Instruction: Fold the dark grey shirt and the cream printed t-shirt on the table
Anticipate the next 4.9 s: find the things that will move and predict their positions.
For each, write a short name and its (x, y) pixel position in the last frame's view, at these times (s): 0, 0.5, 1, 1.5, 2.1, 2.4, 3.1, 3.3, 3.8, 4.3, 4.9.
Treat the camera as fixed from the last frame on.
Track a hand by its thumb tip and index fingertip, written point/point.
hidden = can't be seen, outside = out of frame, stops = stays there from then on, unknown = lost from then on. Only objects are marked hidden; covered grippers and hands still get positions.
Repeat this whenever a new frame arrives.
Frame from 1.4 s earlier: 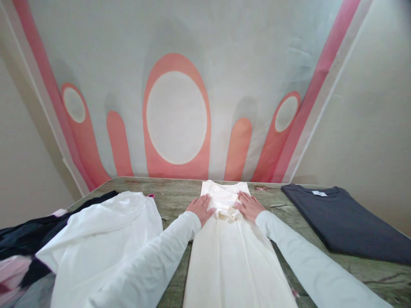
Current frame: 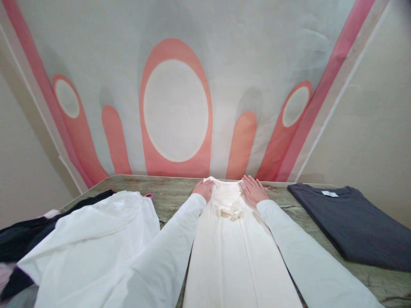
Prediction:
left hand: (211, 188)/(216, 184) (220, 193)/(220, 184) (218, 190)/(215, 180) unknown
right hand: (245, 187)/(243, 178) (230, 198)/(229, 188) (238, 190)/(241, 182) (243, 190)/(242, 182) (243, 205)/(238, 197) (243, 208)/(237, 199) (250, 240)/(244, 220) (265, 298)/(253, 252) (278, 279)/(266, 240) outside/(292, 289) (302, 267)/(283, 252)

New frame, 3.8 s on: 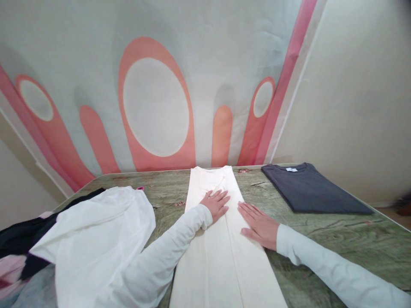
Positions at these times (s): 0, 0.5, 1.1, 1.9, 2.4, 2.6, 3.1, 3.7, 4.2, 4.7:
cream printed t-shirt: (218, 234) (218, 234) (218, 234) (218, 234) (218, 234) (218, 234) (218, 234) (218, 234) (217, 232) (215, 222)
left hand: (228, 207)/(230, 198) (226, 208)/(230, 203) (242, 254)/(242, 244) (242, 253)/(246, 238) (242, 253)/(246, 239) (242, 253)/(247, 239) (242, 255)/(246, 240) (175, 280)/(184, 249) (188, 287)/(203, 283) (190, 259)/(203, 260)
right hand: (244, 230)/(238, 208) (265, 261)/(251, 233) (261, 220)/(250, 214) (253, 229)/(247, 211) (262, 233)/(252, 211) (261, 232)/(253, 211) (264, 234)/(251, 214) (274, 254)/(254, 252) (262, 268)/(245, 266) (252, 239)/(241, 239)

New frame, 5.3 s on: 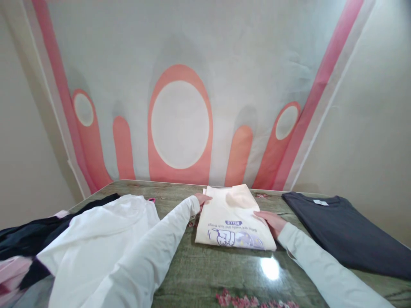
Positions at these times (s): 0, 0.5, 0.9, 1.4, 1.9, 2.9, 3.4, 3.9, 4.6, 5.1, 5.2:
cream printed t-shirt: (232, 216) (234, 216) (234, 217) (232, 216) (232, 215) (233, 216) (233, 214) (231, 210) stops
left hand: (217, 196)/(216, 195) (213, 199)/(212, 193) (211, 198)/(213, 193) (209, 201)/(209, 194) (210, 190)/(209, 186) (209, 193)/(209, 181) (232, 214)/(232, 201) (254, 257)/(257, 224) (234, 234)/(248, 227) (243, 234)/(247, 220) (243, 237)/(246, 223)

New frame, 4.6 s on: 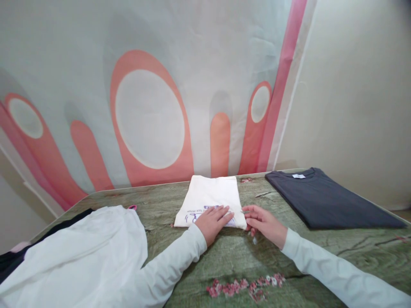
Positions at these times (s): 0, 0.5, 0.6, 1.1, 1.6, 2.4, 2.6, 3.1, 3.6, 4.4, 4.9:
left hand: (220, 225)/(233, 216) (227, 224)/(230, 209) (228, 227)/(230, 212) (229, 230)/(230, 212) (230, 231)/(229, 214) (249, 256)/(246, 232) (249, 254)/(247, 233) (249, 255)/(246, 235) (249, 254)/(246, 236) (247, 255)/(245, 236) (248, 258)/(247, 235)
right hand: (247, 221)/(244, 212) (243, 234)/(239, 210) (242, 232)/(238, 211) (245, 229)/(243, 218) (239, 230)/(230, 215) (240, 223)/(230, 213) (238, 209)/(231, 200) (245, 189)/(237, 187) (247, 190)/(238, 191) (235, 196)/(236, 188) (227, 203)/(220, 193)

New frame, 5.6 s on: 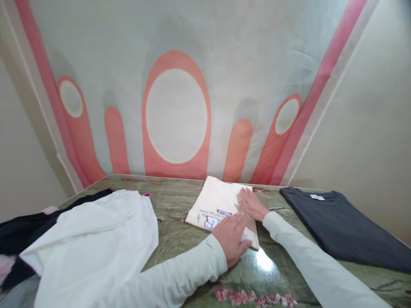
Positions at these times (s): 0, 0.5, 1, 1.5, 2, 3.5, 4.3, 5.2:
left hand: (251, 245)/(248, 226) (240, 231)/(237, 214) (220, 214)/(219, 204) (187, 207)/(185, 207) (195, 220)/(190, 222) (205, 232)/(199, 211) (201, 238)/(205, 215) (207, 231)/(208, 217)
right hand: (240, 200)/(239, 192) (236, 237)/(234, 215) (236, 240)/(233, 215) (236, 242)/(234, 217) (245, 240)/(240, 216) (242, 237)/(238, 216) unknown

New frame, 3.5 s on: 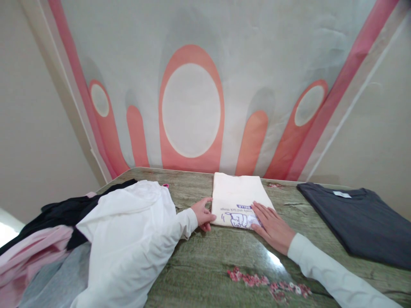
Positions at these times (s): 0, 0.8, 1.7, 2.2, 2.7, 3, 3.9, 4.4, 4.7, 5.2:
left hand: (219, 219)/(212, 200) (216, 223)/(218, 204) (221, 218)/(221, 206) (239, 245)/(233, 218) (254, 210)/(250, 204) (233, 194)/(231, 186) (224, 204)/(222, 193) unknown

